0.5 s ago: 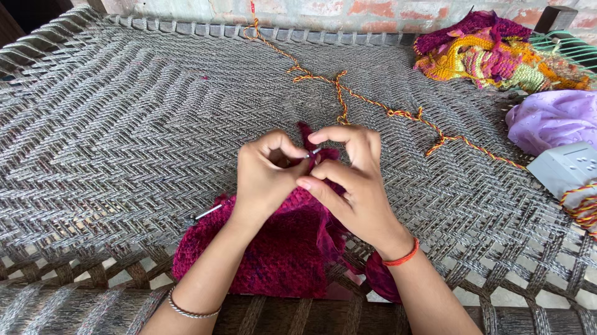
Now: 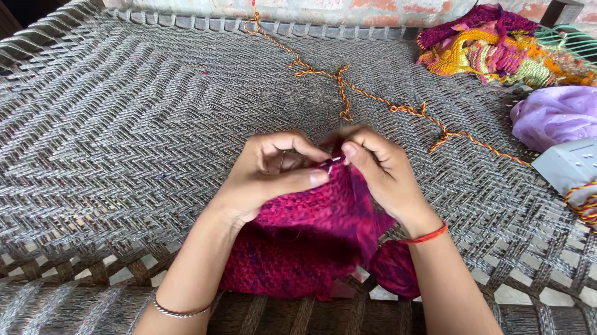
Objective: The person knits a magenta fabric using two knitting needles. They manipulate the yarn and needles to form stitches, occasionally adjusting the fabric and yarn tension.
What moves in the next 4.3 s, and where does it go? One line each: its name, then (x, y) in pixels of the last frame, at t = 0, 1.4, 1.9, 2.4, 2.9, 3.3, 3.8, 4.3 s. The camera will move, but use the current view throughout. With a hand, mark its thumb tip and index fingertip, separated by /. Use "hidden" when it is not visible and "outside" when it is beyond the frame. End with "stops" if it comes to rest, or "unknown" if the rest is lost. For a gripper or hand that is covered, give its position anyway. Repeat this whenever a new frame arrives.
magenta knitted fabric: (294, 228) (297, 222) (296, 231) (269, 235) (288, 225) (273, 230) (302, 222) (287, 225)
metal knitting needle with dark end: (312, 167) (311, 146) (318, 173) (238, 191) (255, 182) (245, 184) (313, 168) (289, 133)
metal knitting needle: (343, 156) (395, 157) (341, 165) (319, 132) (326, 142) (306, 117) (337, 158) (326, 143)
left hand: (319, 180)/(320, 163) (314, 151)/(319, 141) (324, 180)/(320, 170) (312, 163)/(304, 159) (312, 158)/(307, 150) (302, 145)/(292, 148) (307, 176)/(308, 162) (294, 132)/(290, 128)
right hand: (347, 149)/(340, 156) (356, 150)/(369, 157) (343, 155)/(357, 172) (303, 185)/(313, 176) (346, 157)/(348, 177) (302, 202)/(326, 204) (347, 149)/(354, 172) (332, 153)/(336, 168)

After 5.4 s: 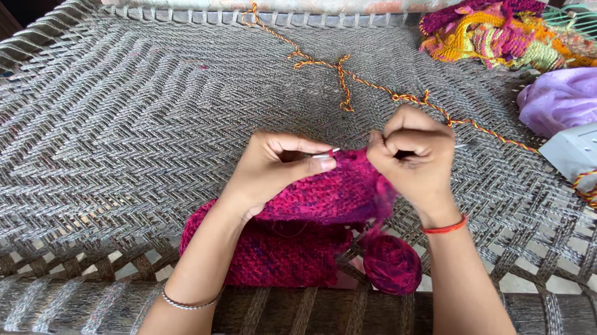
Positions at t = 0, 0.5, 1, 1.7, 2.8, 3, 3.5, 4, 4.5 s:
magenta knitted fabric: (294, 219) (288, 219) (285, 224) (291, 215) (306, 218) (309, 220) (301, 217) (304, 217) (313, 215)
metal knitting needle with dark end: (319, 156) (252, 168) (260, 170) (252, 172) (319, 152) (319, 164) (267, 167) (287, 160) (320, 152)
metal knitting needle: (396, 149) (304, 116) (309, 106) (382, 150) (383, 149) (385, 154) (392, 158) (381, 145) (428, 149)
left hand: (326, 166)/(331, 152) (306, 144)/(291, 145) (309, 145)/(299, 146) (310, 143)/(309, 135) (324, 164)/(326, 148) (325, 174)/(330, 159) (317, 142)/(317, 129) (330, 140)/(322, 127) (340, 153)/(344, 138)
right hand: (372, 137)/(391, 157) (352, 129)/(342, 121) (317, 166)/(318, 170) (346, 148)/(362, 157) (364, 142)/(382, 159) (365, 145)/(386, 163) (358, 136)/(375, 160) (363, 132)/(377, 159) (382, 125)/(406, 153)

